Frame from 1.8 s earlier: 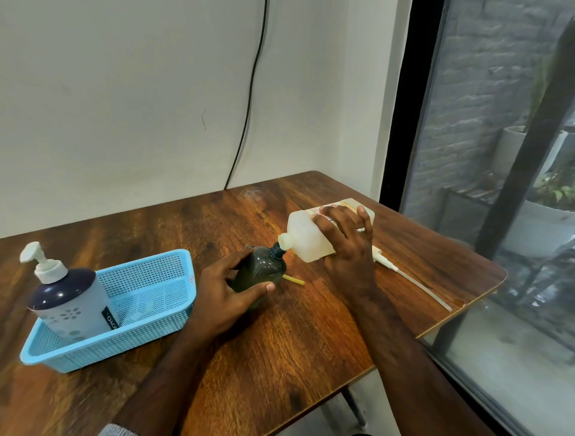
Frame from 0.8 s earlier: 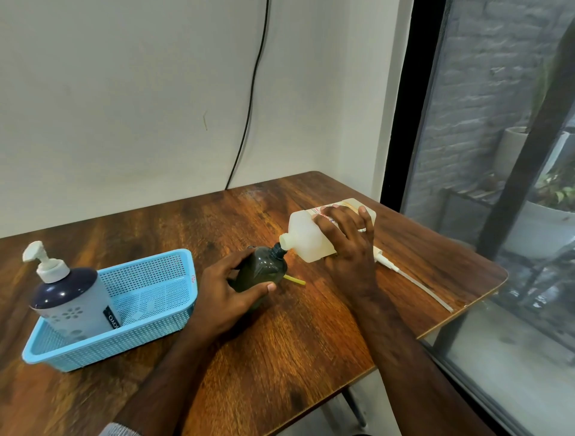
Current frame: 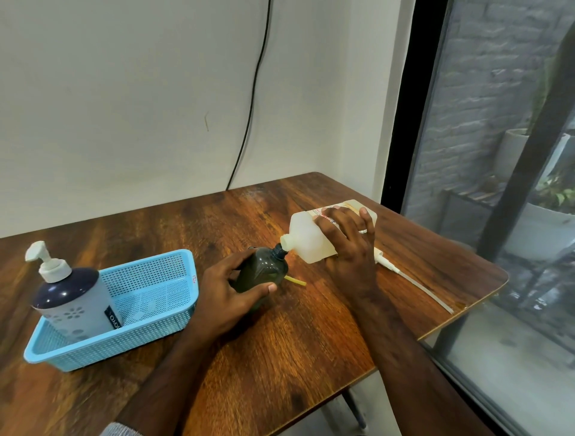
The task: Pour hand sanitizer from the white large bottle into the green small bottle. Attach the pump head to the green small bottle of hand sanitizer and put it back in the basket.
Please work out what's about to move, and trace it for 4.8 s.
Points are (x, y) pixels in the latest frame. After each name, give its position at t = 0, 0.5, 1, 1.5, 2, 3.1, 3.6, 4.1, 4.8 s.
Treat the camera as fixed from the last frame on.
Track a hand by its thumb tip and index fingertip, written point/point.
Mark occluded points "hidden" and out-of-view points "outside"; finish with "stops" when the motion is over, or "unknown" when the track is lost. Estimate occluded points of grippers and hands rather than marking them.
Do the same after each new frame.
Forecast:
small green bottle: (260, 272) (260, 273) (252, 271) (252, 271) (253, 271) (248, 266) (245, 263) stops
green pump head with yellow tube: (289, 279) (289, 279) (289, 279) (289, 279) (275, 271) (265, 221) (261, 162) (236, 164) (212, 206)
left hand: (276, 285)/(259, 247) (272, 278)/(257, 247) (261, 278)/(243, 248) (264, 279)/(242, 248) (266, 278)/(244, 250) (265, 268)/(238, 243) (262, 268)/(239, 244) (261, 265)/(236, 244) (258, 264)/(237, 241)
right hand: (312, 250)/(319, 214) (302, 254)/(323, 213) (311, 243)/(350, 211) (315, 237)/(356, 207) (281, 276)/(278, 260) (273, 231)/(283, 204) (273, 182)/(279, 160) (259, 186)/(260, 160) (241, 214)/(243, 197)

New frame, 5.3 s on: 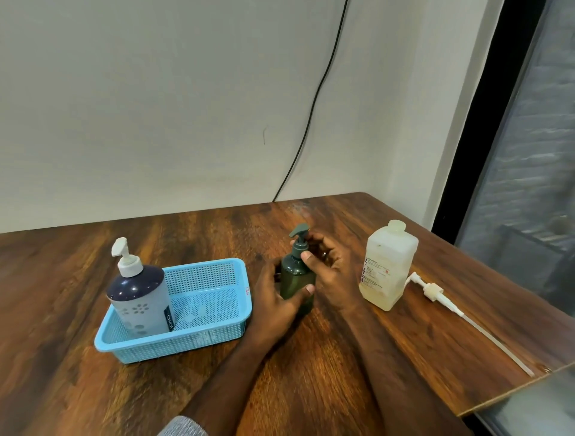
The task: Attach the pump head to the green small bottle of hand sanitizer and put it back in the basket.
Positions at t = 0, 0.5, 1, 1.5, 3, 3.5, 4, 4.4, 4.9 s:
small green bottle: (297, 281) (299, 281) (297, 280) (298, 280) (298, 279) (297, 284) (294, 266) (219, 253) (211, 285)
green pump head with yellow tube: (300, 245) (302, 244) (300, 245) (299, 245) (300, 243) (298, 243) (300, 226) (223, 203) (209, 246)
left hand: (314, 286)/(294, 259) (314, 288)/(295, 259) (313, 285)/(294, 257) (313, 286)/(294, 259) (312, 284)/(294, 258) (313, 309)/(288, 271) (234, 290)/(225, 309) (137, 303)/(127, 327) (113, 317)/(100, 336)
right hand: (303, 251)/(301, 234) (305, 247)/(298, 234) (306, 242)/(301, 228) (303, 245)/(298, 231) (297, 251)/(297, 234) (289, 260)/(298, 236) (279, 273)/(306, 235) (200, 262)/(228, 216) (197, 296)/(218, 256)

